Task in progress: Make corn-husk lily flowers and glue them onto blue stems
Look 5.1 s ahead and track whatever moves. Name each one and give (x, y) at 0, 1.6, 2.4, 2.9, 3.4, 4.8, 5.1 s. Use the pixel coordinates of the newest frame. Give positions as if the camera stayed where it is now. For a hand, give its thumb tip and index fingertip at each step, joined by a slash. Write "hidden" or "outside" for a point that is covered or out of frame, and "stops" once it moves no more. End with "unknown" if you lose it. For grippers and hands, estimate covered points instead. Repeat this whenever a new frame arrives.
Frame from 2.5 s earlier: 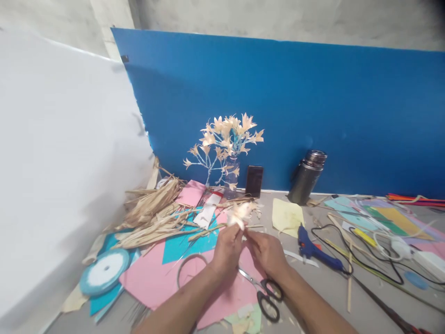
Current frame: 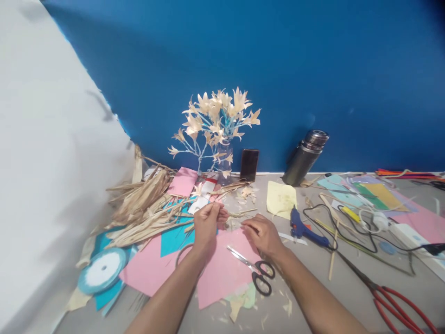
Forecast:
corn-husk lily flower on a thin stem: hidden (309, 160) (253, 193) hidden hidden hidden hidden
light blue ribbon spool: (102, 271) (102, 271) (102, 271) (102, 271) (102, 271) (109, 266) (111, 267)
right hand: (245, 226)/(241, 227) (321, 240)/(311, 238) (292, 254)/(286, 256) (299, 273)/(292, 273) (298, 279)/(292, 278) (266, 303)/(266, 308) (267, 302)/(265, 306)

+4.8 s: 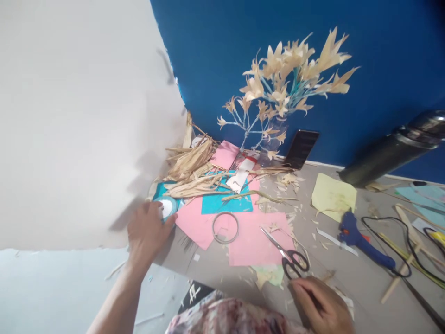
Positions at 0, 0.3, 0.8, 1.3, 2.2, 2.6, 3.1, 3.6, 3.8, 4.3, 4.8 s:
light blue ribbon spool: (165, 208) (166, 210) (167, 222) (173, 220) (225, 273) (266, 302) (269, 309) (277, 301) (269, 292) (201, 250) (166, 222)
left hand: (172, 213)/(162, 209) (175, 213)/(159, 202) (167, 219)/(160, 208) (174, 235)/(177, 204) (201, 284)/(239, 224) (237, 303)/(272, 256) (245, 308)/(281, 260) (256, 262)/(282, 268) (256, 269)/(277, 264) (197, 242)/(211, 213) (168, 230)/(174, 208)
right hand: (297, 290)/(293, 292) (297, 289)/(293, 291) (299, 289)/(294, 292) (297, 290)/(292, 290) (356, 268)/(345, 258) (292, 268)/(282, 246) (313, 261)/(303, 257) (292, 274)/(289, 262) (311, 269)/(307, 265) (304, 300)/(298, 303) (287, 271)/(285, 285)

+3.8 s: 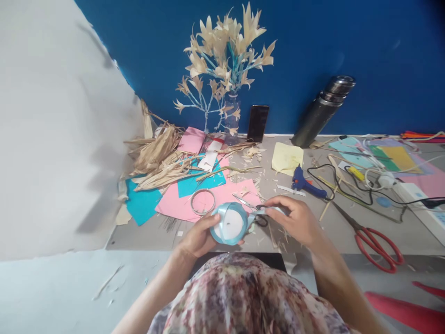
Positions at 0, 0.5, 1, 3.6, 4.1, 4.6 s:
light blue ribbon spool: (229, 224) (172, 214) (140, 211) hidden (138, 216) (138, 216)
small black-handled scissors: (253, 210) (253, 210) (253, 210) (253, 210) (256, 208) (267, 214)
left hand: (222, 216)/(241, 211) (168, 210)/(181, 189) (145, 219)/(146, 199) (227, 205)/(223, 208) (219, 200)/(212, 210) (211, 196)/(203, 205)
right hand: (266, 208)/(265, 207) (262, 229)/(260, 234) (248, 213)/(251, 226) (375, 245)/(372, 244) (261, 219)/(263, 215) (267, 223)/(268, 223)

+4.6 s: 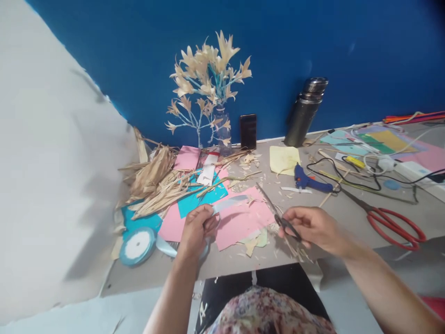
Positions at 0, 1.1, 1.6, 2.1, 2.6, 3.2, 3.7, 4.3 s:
small black-handled scissors: (278, 217) (245, 237) (246, 240) (243, 244) (251, 234) (240, 246) (235, 252) (236, 251)
left hand: (215, 208)/(208, 220) (215, 208)/(216, 218) (218, 213)/(223, 216) (221, 219)/(224, 209) (221, 218)/(220, 229) (221, 220)/(217, 235) (219, 230)/(225, 212) (223, 233)/(217, 240)
right hand: (281, 227)/(281, 229) (242, 251)/(254, 256) (241, 257)/(255, 259) (242, 263)/(252, 263) (245, 248)/(259, 254) (235, 269)/(248, 269) (238, 270)/(241, 279) (252, 268)/(233, 276)

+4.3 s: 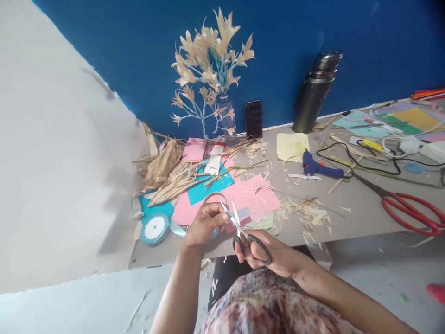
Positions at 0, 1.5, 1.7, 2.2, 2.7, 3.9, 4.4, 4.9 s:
corn-husk lily flower on a thin stem: hidden hidden hidden hidden hidden (246, 123) (259, 108) (279, 86)
small black-handled scissors: (241, 231) (217, 195) (220, 194) (214, 187) stops
short piece of light blue ribbon: hidden (206, 197) (212, 195) (218, 191) (233, 194) (249, 167) (264, 170) (272, 168)
left hand: (229, 216)/(224, 223) (204, 202)/(208, 205) (215, 202)/(214, 200) (221, 197)/(217, 196) (239, 200)/(226, 189) (250, 166)/(248, 171) (244, 175)/(246, 177) (249, 170)/(249, 174)
right hand: (255, 245)/(238, 254) (223, 199)/(223, 195) (223, 195)/(222, 194) (277, 179)/(276, 184) (300, 184)/(298, 188) (250, 159)/(252, 162) (259, 157)/(260, 160) (269, 146)/(270, 154)

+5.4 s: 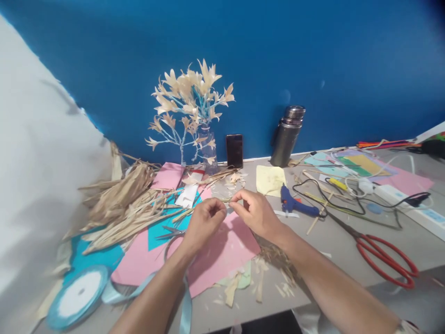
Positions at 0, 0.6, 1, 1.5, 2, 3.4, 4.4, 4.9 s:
corn-husk lily flower on a thin stem: (231, 145) (205, 160) (206, 159) (225, 139) (195, 176) hidden hidden hidden
short piece of light blue ribbon: (228, 205) (224, 201) (224, 199) (221, 211) (220, 206) (218, 205) (257, 194) (254, 188)
blue hot glue gun: (294, 204) (294, 204) (294, 204) (294, 204) (294, 204) (294, 204) (295, 197) (330, 178)
left hand: (226, 212)/(226, 217) (221, 200)/(216, 195) (222, 201)/(217, 199) (217, 201)/(214, 207) (221, 204)/(219, 210) (222, 198)/(215, 203) (259, 181)/(259, 182) (260, 184)/(252, 188)
right hand: (232, 204)/(232, 208) (233, 199)/(234, 203) (231, 201)/(232, 204) (242, 193)/(243, 197) (225, 211)/(224, 216) (217, 219)/(219, 221) (300, 203)/(297, 197) (335, 180)/(314, 181)

